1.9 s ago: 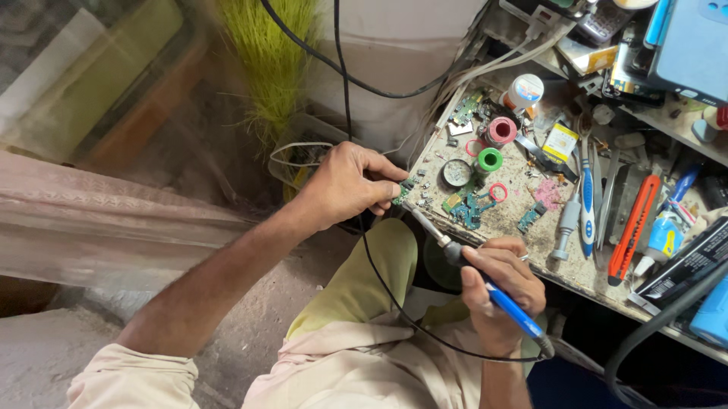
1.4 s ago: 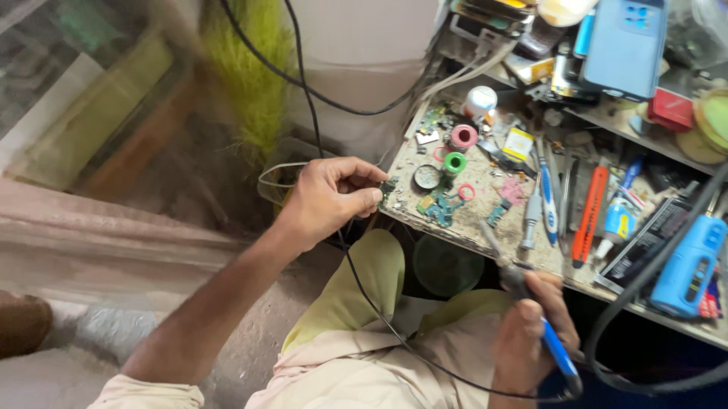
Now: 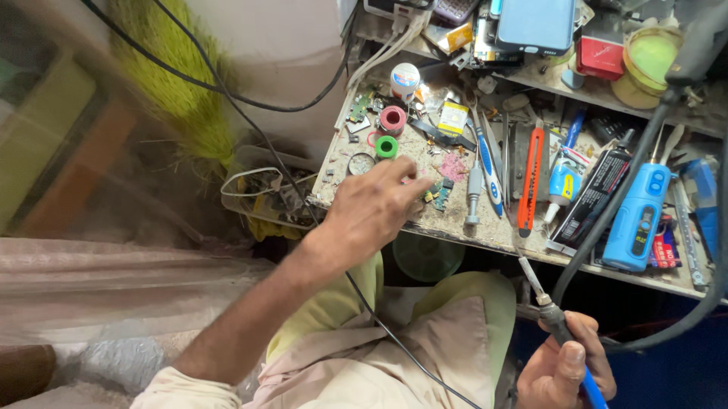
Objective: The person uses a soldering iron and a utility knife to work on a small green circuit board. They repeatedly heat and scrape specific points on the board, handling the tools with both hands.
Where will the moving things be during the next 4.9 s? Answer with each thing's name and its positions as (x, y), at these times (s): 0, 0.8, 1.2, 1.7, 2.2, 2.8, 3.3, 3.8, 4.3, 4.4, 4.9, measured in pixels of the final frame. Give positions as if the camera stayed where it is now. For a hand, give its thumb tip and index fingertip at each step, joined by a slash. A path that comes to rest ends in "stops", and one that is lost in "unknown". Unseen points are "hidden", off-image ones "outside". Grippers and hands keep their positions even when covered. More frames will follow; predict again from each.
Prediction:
blue-handled soldering iron: (563, 333) (526, 320) (512, 307) (466, 284) (523, 278) (552, 229) (576, 257) (576, 264) (565, 301) (564, 307) (545, 300)
orange utility knife: (530, 180) (530, 180) (530, 180) (530, 180) (530, 180) (530, 180) (518, 198) (511, 206) (498, 251) (494, 256) (477, 248)
left hand: (421, 208)/(418, 192) (411, 192)/(422, 169) (418, 197)/(434, 163) (416, 194)/(423, 179) (414, 196)/(421, 181) (413, 200)/(414, 187) (398, 178)/(399, 169) (379, 168)/(377, 143) (421, 207)/(429, 191) (425, 209)/(437, 193) (417, 200)/(424, 184)
right hand: (570, 351)/(563, 323) (534, 344)/(526, 312) (514, 323)/(514, 296) (453, 286)/(472, 268) (496, 284)/(520, 263) (510, 218)/(541, 204) (526, 237)/(558, 234) (520, 247)/(557, 245) (524, 283)/(541, 280) (525, 288)/(537, 288) (510, 281)/(517, 285)

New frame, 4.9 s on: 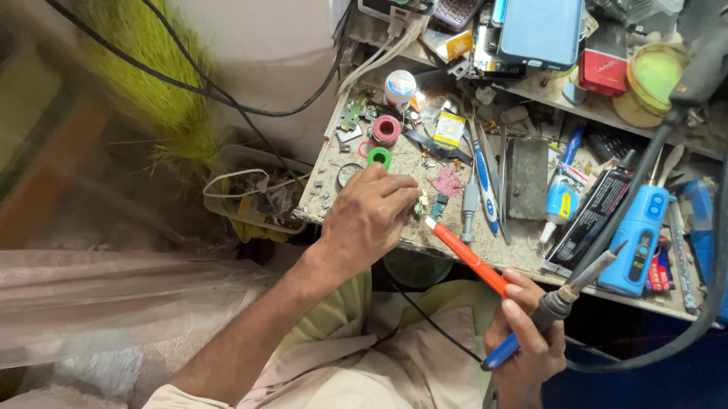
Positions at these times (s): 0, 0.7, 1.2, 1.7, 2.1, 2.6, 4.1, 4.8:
blue-handled soldering iron: (539, 318) (526, 311) (519, 309) (525, 318) (516, 309) (572, 306) (467, 322) (444, 299)
orange utility knife: (471, 261) (461, 254) (458, 253) (461, 259) (457, 254) (510, 236) (533, 188) (533, 188)
left hand: (409, 209)/(417, 193) (394, 212)/(414, 196) (397, 209)/(416, 194) (397, 211)/(415, 194) (397, 210)/(414, 195) (397, 210)/(415, 195) (396, 212)/(415, 198) (402, 216)/(413, 201)
right hand: (503, 295)/(511, 303) (487, 293)/(494, 295) (479, 297)/(486, 290) (485, 307)/(500, 289) (480, 296)/(481, 293) (534, 278)/(546, 286) (455, 317)/(474, 295) (440, 291)/(444, 275)

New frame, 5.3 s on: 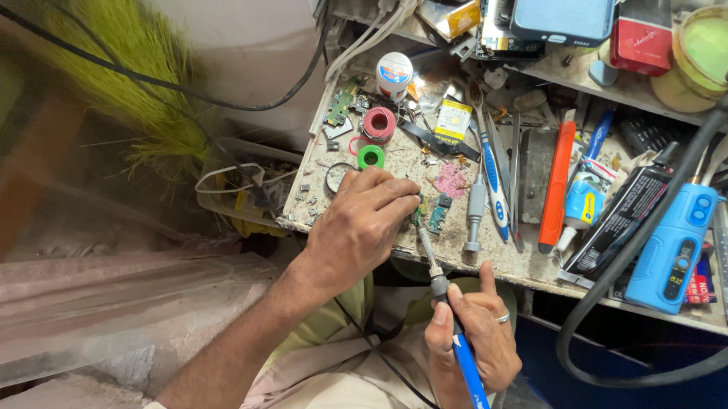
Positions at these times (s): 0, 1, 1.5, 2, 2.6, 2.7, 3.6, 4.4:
blue-handled soldering iron: (449, 310) (455, 311) (474, 366) (509, 365) (464, 305) (462, 306) (456, 306) (457, 309)
right hand: (445, 301)/(450, 284) (460, 302)/(461, 286) (464, 366)/(458, 352) (503, 360)/(508, 345) (460, 296)/(468, 282) (459, 295)/(466, 281) (451, 295)/(458, 281) (451, 297)/(460, 283)

